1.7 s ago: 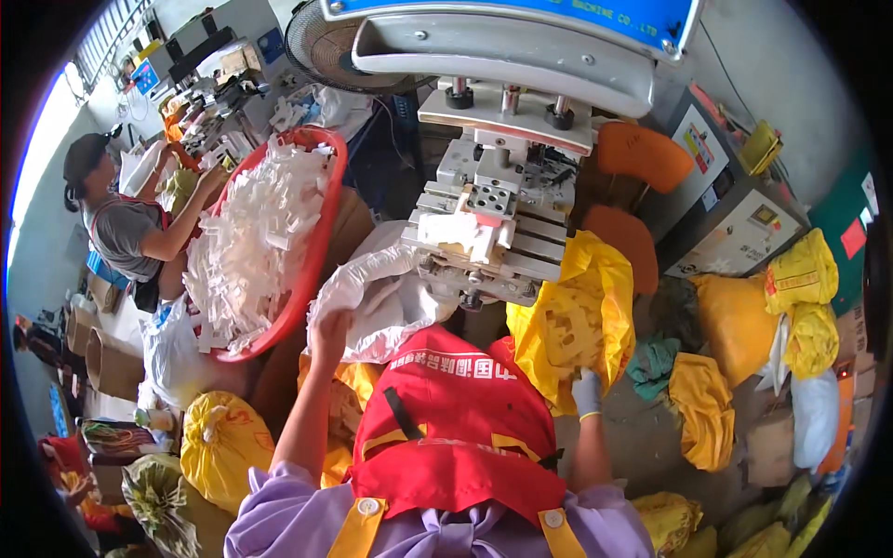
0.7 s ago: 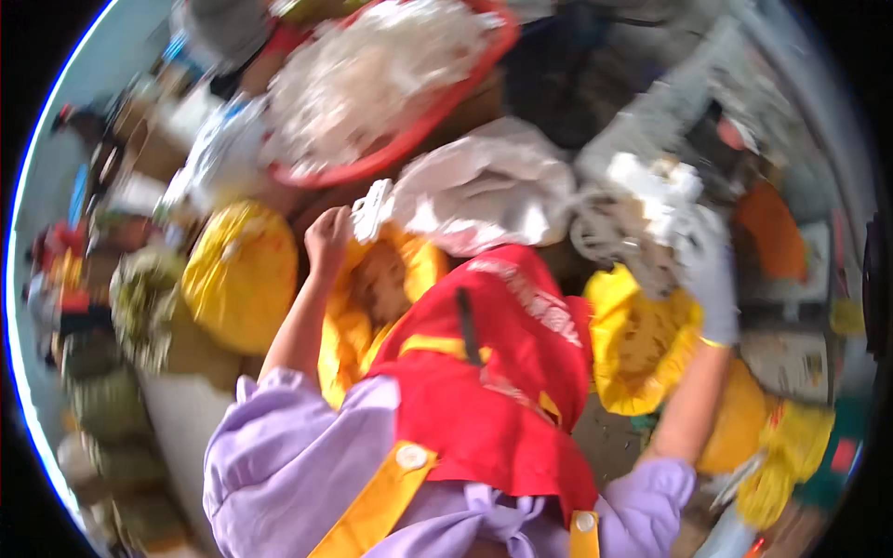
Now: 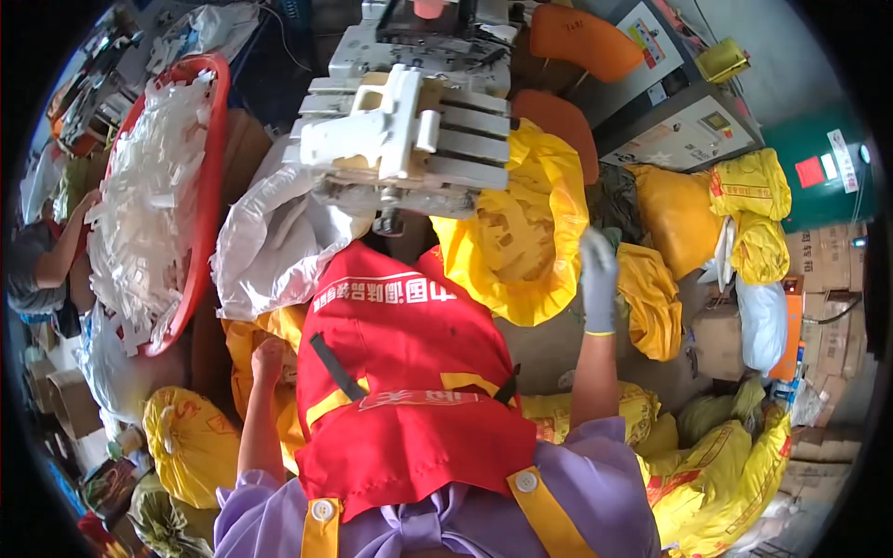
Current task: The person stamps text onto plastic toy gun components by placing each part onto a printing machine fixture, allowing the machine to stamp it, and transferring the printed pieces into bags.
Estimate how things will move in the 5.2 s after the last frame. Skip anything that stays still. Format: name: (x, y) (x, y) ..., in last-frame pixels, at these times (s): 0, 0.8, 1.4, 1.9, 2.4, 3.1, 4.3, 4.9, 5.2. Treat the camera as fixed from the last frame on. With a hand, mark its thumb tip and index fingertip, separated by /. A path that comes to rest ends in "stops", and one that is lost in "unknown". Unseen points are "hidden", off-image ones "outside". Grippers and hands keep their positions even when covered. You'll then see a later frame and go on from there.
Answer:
white plastic toy gun part: (374, 131) (374, 131) (374, 131) (340, 117) (258, 353) hidden hidden hidden hidden
white plastic toy gun part: hidden hidden (581, 232) (527, 135) (372, 127) (381, 128) stops
left hand: (278, 343)/(279, 345) (289, 355)/(288, 353) (276, 174)/(277, 158) (296, 111)/(291, 120) (228, 360)/(231, 362) (262, 378)/(262, 383) (237, 374)/(234, 366) (277, 338)/(275, 327) (293, 323)/(294, 310)
right hand: (580, 245)/(580, 232) (502, 253)/(505, 248) (589, 269)/(581, 252) (567, 193)/(556, 154) (451, 139)/(434, 105) (496, 199)/(498, 198) (514, 260)/(510, 256) (494, 293)/(487, 274) (508, 261)/(506, 259)

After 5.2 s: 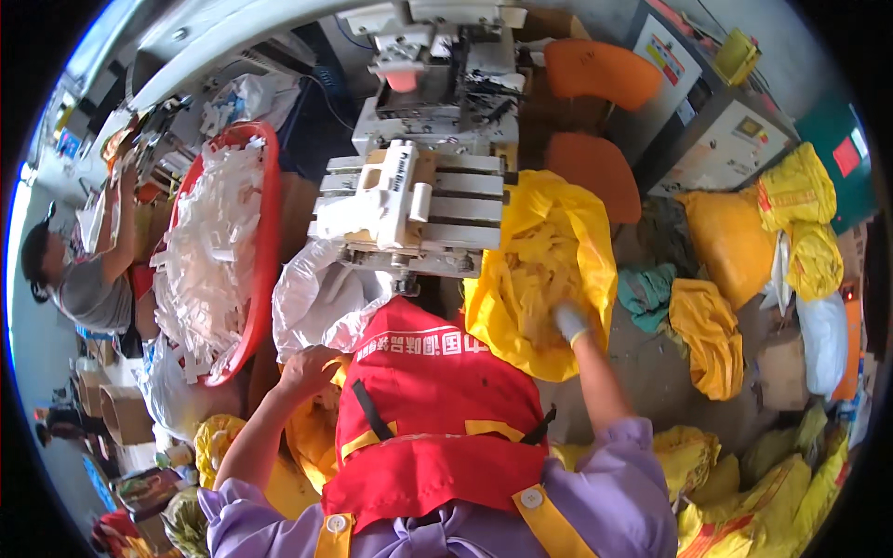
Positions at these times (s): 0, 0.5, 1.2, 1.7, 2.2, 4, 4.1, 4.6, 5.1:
left hand: (336, 370)/(337, 359) (314, 341)/(315, 332) (332, 212)/(330, 194) (324, 222)/(324, 206) (337, 221)/(336, 204) (323, 391)/(323, 394) (316, 409)/(316, 414) (329, 410)/(327, 411) (331, 407)/(329, 406)
right hand: (548, 311)/(548, 310) (533, 264)/(535, 257) (515, 273)/(529, 256) (521, 271)/(530, 257) (544, 312)/(559, 291) (564, 309)/(563, 306) (567, 281)/(568, 280) (585, 247)/(591, 239) (553, 303)/(571, 300)

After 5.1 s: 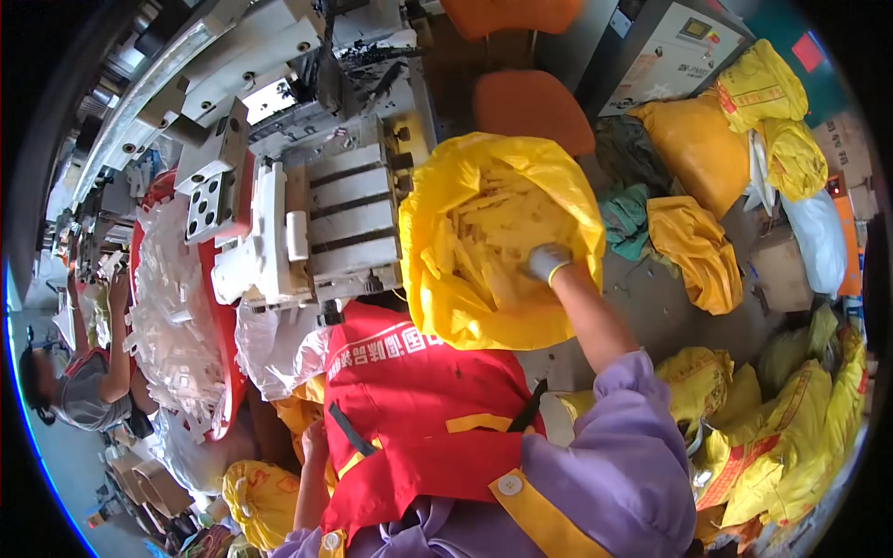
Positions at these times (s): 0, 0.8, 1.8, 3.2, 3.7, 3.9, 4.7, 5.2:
white plastic toy gun part: (255, 248) (255, 248) (255, 248) (269, 417) (311, 437) (314, 440) hidden hidden
white plastic toy gun part: hidden hidden (462, 411) (271, 248) (271, 248) (271, 248) (242, 220) (286, 404)
white plastic toy gun part: hidden hidden hidden hidden hidden hidden (403, 99) (279, 200)
left hand: (328, 425)/(327, 424) (328, 424)/(328, 425) (249, 340)/(248, 333) (251, 421)/(260, 420) (295, 444)/(303, 452) (297, 446)/(301, 452) (206, 246)/(206, 243) (274, 415)/(278, 419)
right hand: (520, 264)/(540, 255) (542, 262)/(536, 249) (485, 415)/(483, 397) (397, 235)/(384, 194) (529, 225)/(533, 220) (530, 225)/(531, 224) (389, 181)/(375, 133) (284, 246)/(262, 225)

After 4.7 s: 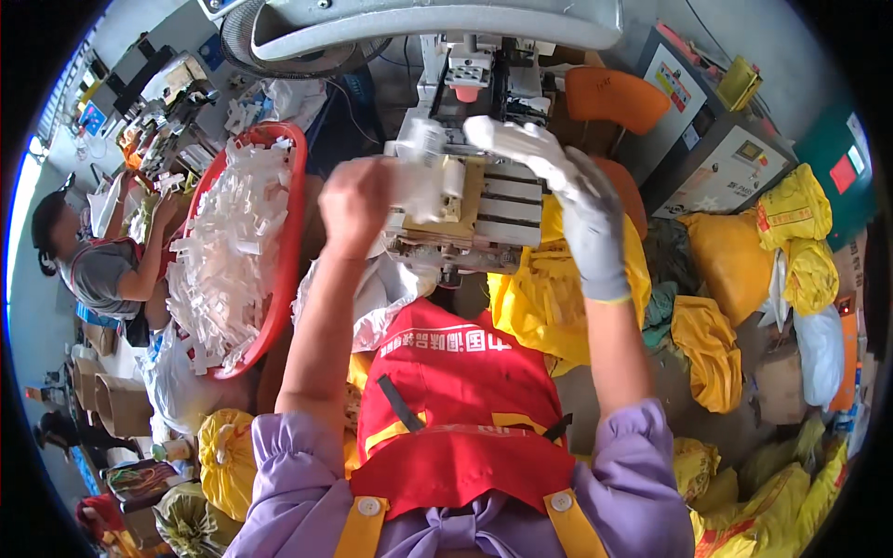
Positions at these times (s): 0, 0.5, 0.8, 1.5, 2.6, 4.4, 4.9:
white plastic toy gun part: (417, 170) (317, 365) (329, 386) hidden hidden hidden hidden
white plastic toy gun part: (519, 148) (377, 188) (381, 185) (352, 220) (414, 168) hidden hidden
white plastic toy gun part: hidden hidden hidden hidden (524, 181) (414, 211) (414, 211)
left hand: (382, 171)/(380, 170) (303, 369)/(302, 376) (313, 385)/(311, 397) (308, 392)/(305, 400) (374, 168)/(372, 168) (341, 408)/(337, 409) (316, 376)/(316, 379)
right hand: (574, 186)/(566, 157) (458, 202)/(445, 179) (467, 205)/(457, 179) (576, 269)/(575, 269) (562, 225)/(556, 191) (541, 256)/(547, 254) (579, 283)/(587, 282)

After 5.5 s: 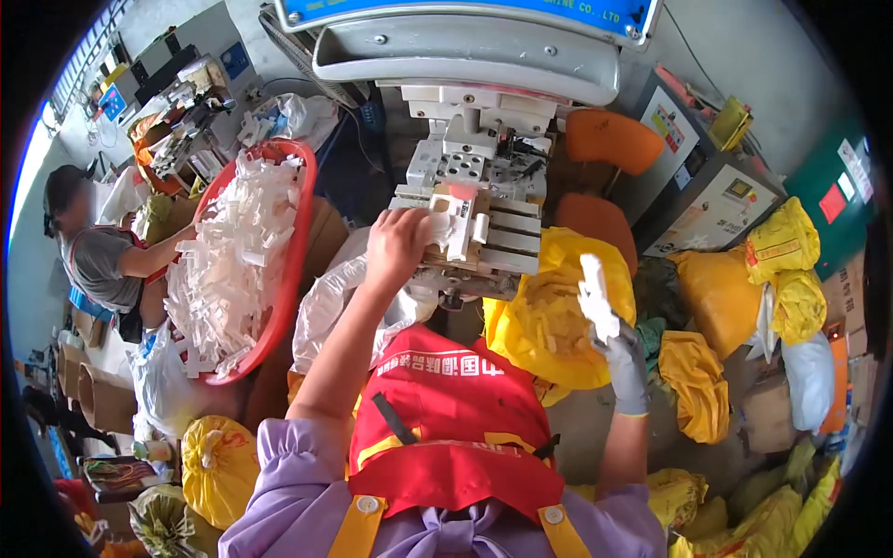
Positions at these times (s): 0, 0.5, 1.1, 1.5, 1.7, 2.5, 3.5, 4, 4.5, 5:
white plastic toy gun part: (446, 225) (325, 309) (315, 419) hidden hidden hidden hidden hidden hidden hidden
white plastic toy gun part: (596, 297) (446, 210) (440, 227) (440, 227) (440, 227) (440, 227) (440, 227) (352, 199) (304, 406) hidden
white plastic toy gun part: hidden hidden hidden hidden hidden (572, 306) (505, 338) (472, 214) (438, 229) (438, 229)
left hand: (421, 222)/(420, 216) (301, 311)/(302, 310) (289, 411)/(289, 415) (300, 413)/(298, 418) (302, 421)/(299, 427) (315, 420)/(312, 426) (458, 346)/(463, 324) (314, 216)/(319, 214) (282, 408)/(281, 408) (302, 424)/(301, 431)
right hand: (611, 332)/(602, 312) (489, 234)/(479, 202) (528, 255)/(518, 228) (582, 312)/(582, 308) (567, 309)/(567, 308) (590, 322)/(589, 313) (543, 366)/(537, 333) (511, 240)/(504, 209) (547, 258)/(541, 240) (522, 290)/(530, 289)

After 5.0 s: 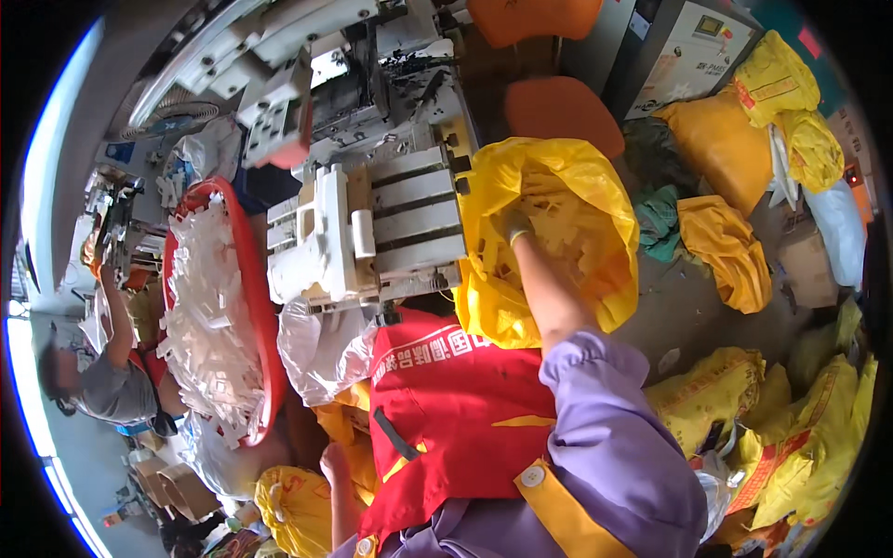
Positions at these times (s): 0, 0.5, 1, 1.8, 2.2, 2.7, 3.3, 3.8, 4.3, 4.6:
white plastic toy gun part: (315, 248) (315, 248) (315, 248) (274, 366) (355, 422) hidden hidden hidden hidden hidden
white plastic toy gun part: hidden (529, 246) (543, 306) (324, 243) (316, 247) (316, 247) (316, 247) (316, 247) (325, 240) (276, 231)
white plastic toy gun part: hidden hidden hidden hidden hidden hidden (551, 264) (505, 327) (577, 267) (446, 194)
left hand: (338, 446)/(340, 452) (335, 427)/(336, 434) (281, 351)/(279, 343) (259, 382)/(261, 377) (317, 428)/(316, 425) (338, 421)/(341, 424) (290, 343)/(288, 335) (290, 318)/(284, 309) (300, 269)/(283, 251) (251, 248)/(251, 252)
right hand: (494, 216)/(503, 210) (549, 247)/(549, 243) (569, 331)/(561, 318) (379, 232)/(346, 218) (513, 209)/(496, 192) (566, 231)/(566, 222) (584, 278)/(572, 272) (525, 351)/(525, 321) (581, 319)/(576, 299) (498, 258)/(488, 202)

